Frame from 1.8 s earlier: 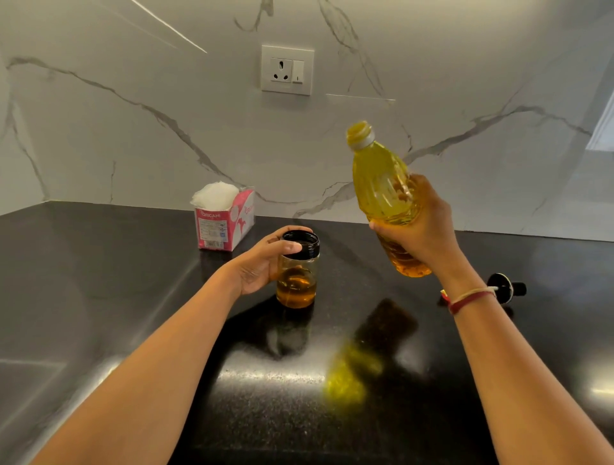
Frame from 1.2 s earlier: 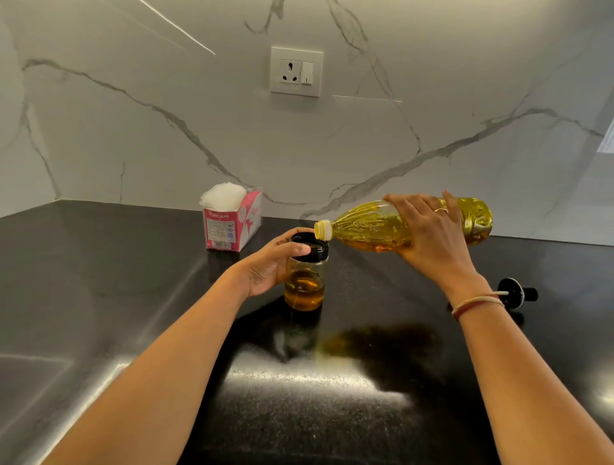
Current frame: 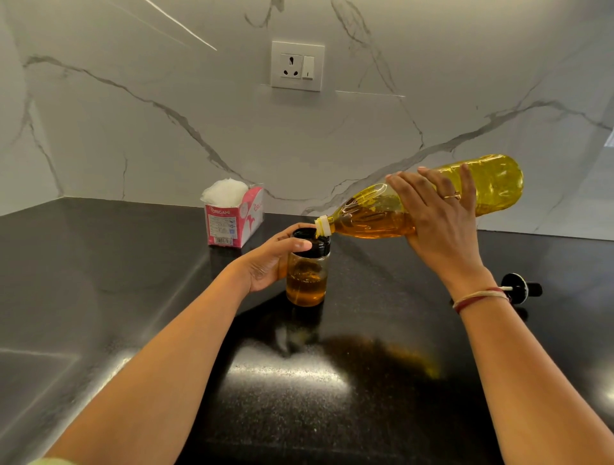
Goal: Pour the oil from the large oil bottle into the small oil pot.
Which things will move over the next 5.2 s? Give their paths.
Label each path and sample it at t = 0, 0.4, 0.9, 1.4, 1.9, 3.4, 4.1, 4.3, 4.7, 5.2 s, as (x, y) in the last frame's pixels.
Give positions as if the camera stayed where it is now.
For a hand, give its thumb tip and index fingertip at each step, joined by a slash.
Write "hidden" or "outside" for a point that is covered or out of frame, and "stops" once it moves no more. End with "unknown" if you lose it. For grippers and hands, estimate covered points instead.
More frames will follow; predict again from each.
large plastic oil bottle: (424, 200) (425, 198) (423, 202) (409, 221) (410, 228) (436, 187) (396, 216) (399, 220) (409, 212) (414, 206)
left hand: (311, 249)/(324, 233) (312, 249)/(324, 232) (313, 250)/(325, 234) (313, 250)/(324, 233) (314, 250)/(324, 233) (308, 235)/(316, 227) (312, 249)/(325, 234) stops
right hand: (404, 213)/(397, 177) (409, 208)/(397, 175) (404, 214)/(397, 178) (394, 239)/(388, 192) (395, 246)/(392, 195) (409, 200)/(423, 171) (383, 237)/(392, 187) (386, 238)/(386, 190) (402, 227)/(390, 187) (395, 221)/(389, 182)

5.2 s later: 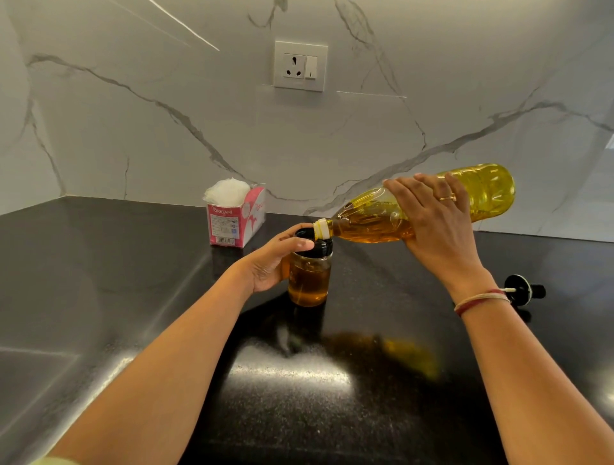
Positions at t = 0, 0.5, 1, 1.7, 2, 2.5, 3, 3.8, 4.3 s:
large plastic oil bottle: (417, 207) (414, 211) (405, 225) (403, 232) (402, 234) (405, 233) (399, 222) (433, 196) (416, 204)
small glass oil pot: (310, 270) (311, 271) (311, 271) (310, 271) (310, 271) (310, 271) (310, 270) (310, 269) (298, 257)
left hand: (316, 249)/(327, 233) (317, 249)/(328, 232) (317, 249)/(329, 233) (316, 249)/(329, 233) (316, 249)/(329, 233) (316, 249)/(329, 234) (317, 250)/(329, 234) (314, 289)/(325, 251) (313, 272)/(306, 234)
right hand: (398, 222)/(393, 183) (402, 224)/(393, 186) (391, 242)/(388, 195) (391, 251)/(387, 200) (390, 252)/(387, 202) (395, 253)/(390, 201) (393, 249)/(395, 197) (407, 197)/(438, 173) (389, 204)/(429, 177)

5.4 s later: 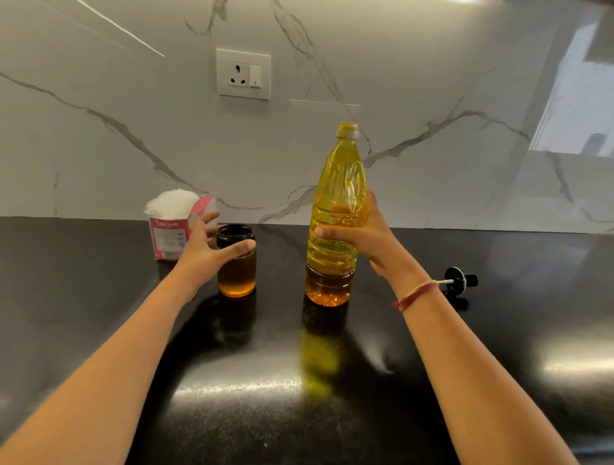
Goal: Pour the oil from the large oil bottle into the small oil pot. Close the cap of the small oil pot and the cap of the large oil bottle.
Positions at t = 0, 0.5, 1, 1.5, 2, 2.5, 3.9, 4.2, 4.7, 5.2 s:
large plastic oil bottle: (337, 221) (348, 216) stops
small glass oil pot: (236, 263) (236, 262) (237, 262) (237, 262) (237, 262) (244, 265) (258, 273) stops
black lid with oil brush: (456, 281) (456, 281) (456, 281) (457, 281) (457, 281) (455, 258) (255, 224) (252, 234) stops
left hand: (251, 244)/(222, 211) (257, 259)/(233, 228) (256, 257)/(230, 228) (258, 258)/(228, 229) (257, 258)/(227, 229) (263, 262)/(239, 234) (277, 279)/(269, 242) (278, 281)/(274, 242) (277, 282)/(274, 246) (275, 283)/(277, 254)
right hand: (314, 230)/(346, 186) (325, 222)/(362, 188) (448, 236)/(459, 224) (449, 303)/(440, 265) (452, 298)/(442, 270) (454, 270)/(438, 245) (249, 237)/(254, 199) (247, 237)/(246, 206) (254, 230)/(251, 208) (253, 226)/(255, 207)

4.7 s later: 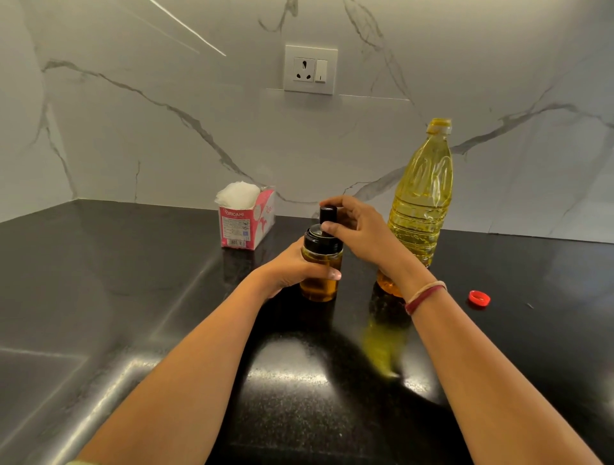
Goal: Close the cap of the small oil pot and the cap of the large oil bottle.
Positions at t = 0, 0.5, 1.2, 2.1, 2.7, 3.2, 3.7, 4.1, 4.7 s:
left hand: (340, 276)/(335, 241) (340, 277)/(338, 249) (340, 284)/(343, 256) (342, 284)/(346, 255) (340, 286)/(340, 255) (342, 286)/(344, 257) stops
right hand: (322, 223)/(319, 202) (321, 220)/(323, 201) (313, 213)/(320, 207) (312, 208)/(329, 203) (312, 211)/(327, 192) (309, 216)/(329, 192) (324, 213)/(321, 201) (321, 217)/(319, 203) (330, 219)/(321, 211)

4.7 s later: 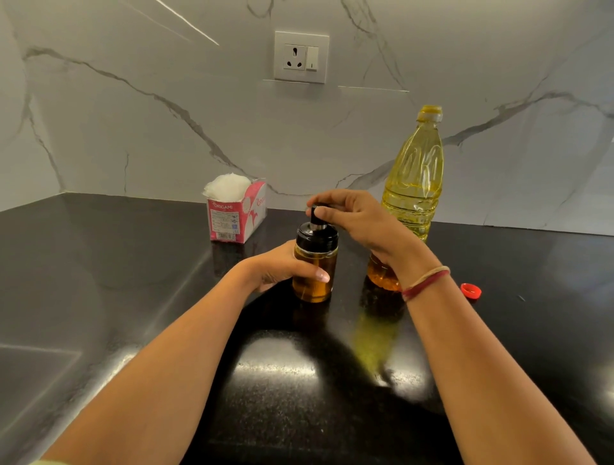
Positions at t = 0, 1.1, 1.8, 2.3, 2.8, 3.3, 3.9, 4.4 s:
small red bottle cap: (470, 290) (470, 290) (470, 290) (470, 290) (470, 290) (470, 290) (469, 289) (450, 240)
left hand: (331, 283)/(336, 253) (330, 280)/(336, 248) (328, 281)/(335, 249) (327, 280)/(334, 249) (327, 281)/(334, 255) (329, 277)/(332, 252) (318, 247)/(305, 218) (371, 204)/(360, 199)
right hand: (317, 211)/(309, 202) (313, 207)/(308, 198) (310, 201)/(315, 195) (301, 203)/(314, 190) (424, 96)/(427, 86) (457, 288)/(473, 280) (463, 294)/(468, 288) (443, 247)/(442, 235)

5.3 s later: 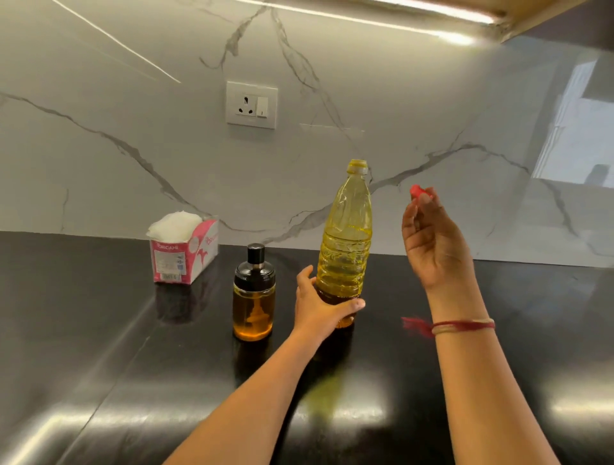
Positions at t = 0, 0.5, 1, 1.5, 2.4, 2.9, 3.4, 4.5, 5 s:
small red bottle cap: (419, 193) (368, 144) (354, 152) (352, 158) (353, 164) hidden hidden hidden (363, 163)
left hand: (362, 302)/(311, 264) (359, 302)/(321, 271) (360, 302)/(325, 272) (360, 301)/(323, 271) (358, 300)/(323, 272) (361, 305)/(324, 273) (364, 309)/(332, 279) stops
right hand: (418, 198)/(423, 190) (372, 144)/(368, 139) (354, 154)/(351, 152) (358, 164)/(347, 160) (346, 164)/(354, 170) (346, 155)/(372, 170) (346, 152)/(382, 166) (346, 160)/(380, 171) (346, 163)/(379, 178)

